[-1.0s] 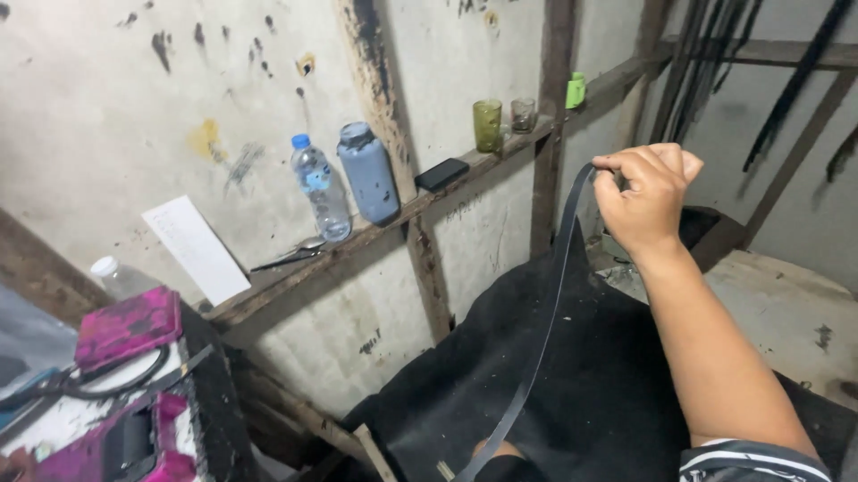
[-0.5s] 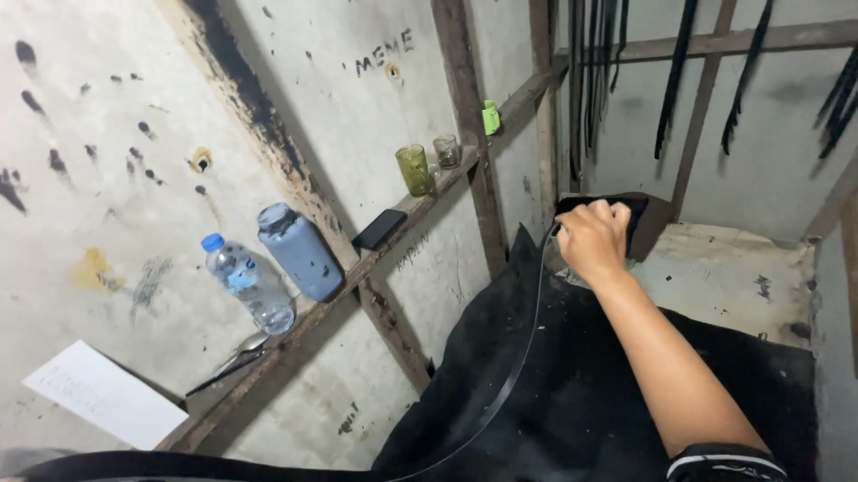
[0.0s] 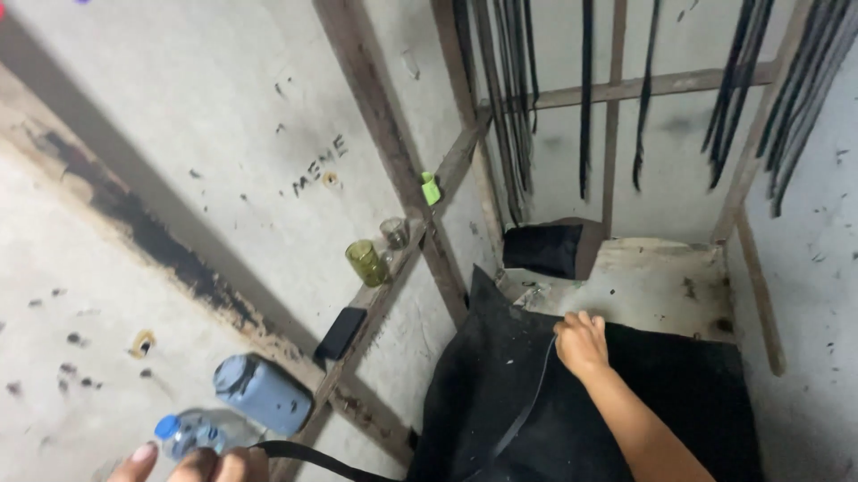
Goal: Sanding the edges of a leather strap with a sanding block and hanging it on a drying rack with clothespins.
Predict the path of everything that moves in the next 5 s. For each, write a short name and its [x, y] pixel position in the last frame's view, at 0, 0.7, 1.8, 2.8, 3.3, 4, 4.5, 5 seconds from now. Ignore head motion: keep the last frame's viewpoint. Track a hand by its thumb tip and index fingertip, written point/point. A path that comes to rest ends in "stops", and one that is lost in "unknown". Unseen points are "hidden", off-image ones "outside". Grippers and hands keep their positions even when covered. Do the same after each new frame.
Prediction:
black leather strap: [499, 446] [609, 241] [580, 155] [591, 28] outside outside outside outside
left hand: [198, 469]/[208, 475] [541, 177]/[534, 172] [530, 109]/[535, 120] outside outside outside outside outside
right hand: [560, 333]/[557, 333] [619, 180]/[618, 177] [593, 80]/[597, 73] outside outside outside outside outside

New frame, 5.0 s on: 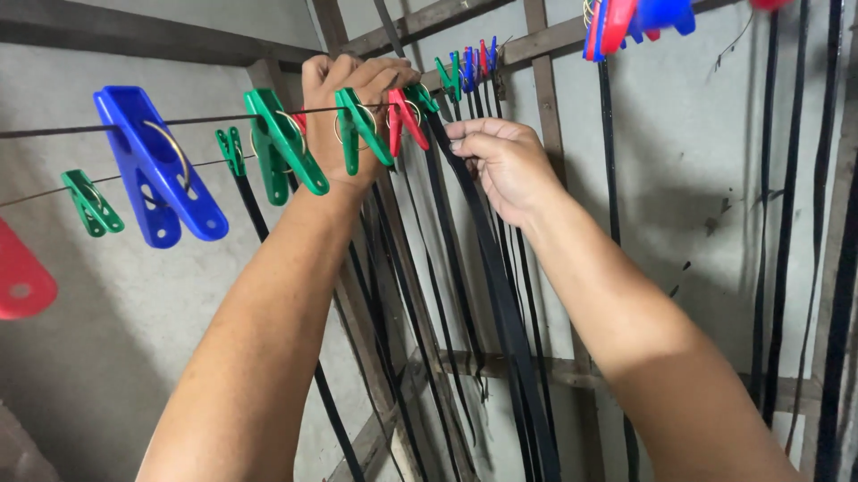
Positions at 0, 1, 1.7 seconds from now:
black leather strap: [500, 284] [466, 276] [465, 284]
green clothespin: [421, 99] [426, 79] [424, 79]
left hand: [403, 73]/[415, 77] [416, 62]/[418, 52] [413, 62]/[416, 49]
right hand: [459, 150]/[447, 131] [486, 235]/[465, 217] [492, 312]/[477, 290]

